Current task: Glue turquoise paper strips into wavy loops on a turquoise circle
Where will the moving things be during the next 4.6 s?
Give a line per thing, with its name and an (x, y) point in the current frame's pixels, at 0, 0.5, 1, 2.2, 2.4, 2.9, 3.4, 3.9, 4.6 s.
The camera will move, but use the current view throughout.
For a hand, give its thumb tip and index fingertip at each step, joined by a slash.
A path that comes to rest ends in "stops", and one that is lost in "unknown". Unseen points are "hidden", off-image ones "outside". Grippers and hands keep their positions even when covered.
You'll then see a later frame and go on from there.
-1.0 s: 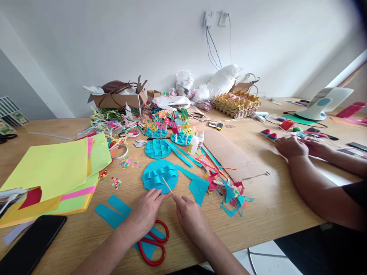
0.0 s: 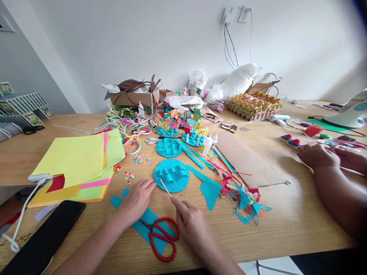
thin wooden stick: (168, 192) (201, 209) (202, 205) (212, 220) (212, 220) hidden hidden hidden hidden
white glue bottle with yellow label: (206, 145) (206, 145) (206, 145) (210, 143) (199, 171) (214, 212) (200, 196) (184, 196) (181, 193)
left hand: (146, 193)/(157, 185) (132, 199)/(141, 193) (155, 203)/(169, 199) (161, 180)/(166, 171) (184, 182)/(187, 168) (203, 202)/(210, 200) (175, 226)/(181, 230) (159, 200)/(169, 193) (161, 201)/(170, 192)
right hand: (179, 211)/(170, 198) (211, 223)/(201, 216) (211, 206)/(207, 207) (201, 150)/(203, 145) (202, 184)/(193, 173) (210, 224)/(222, 207) (196, 203)/(202, 189) (179, 201)/(184, 187) (177, 198)/(182, 187)

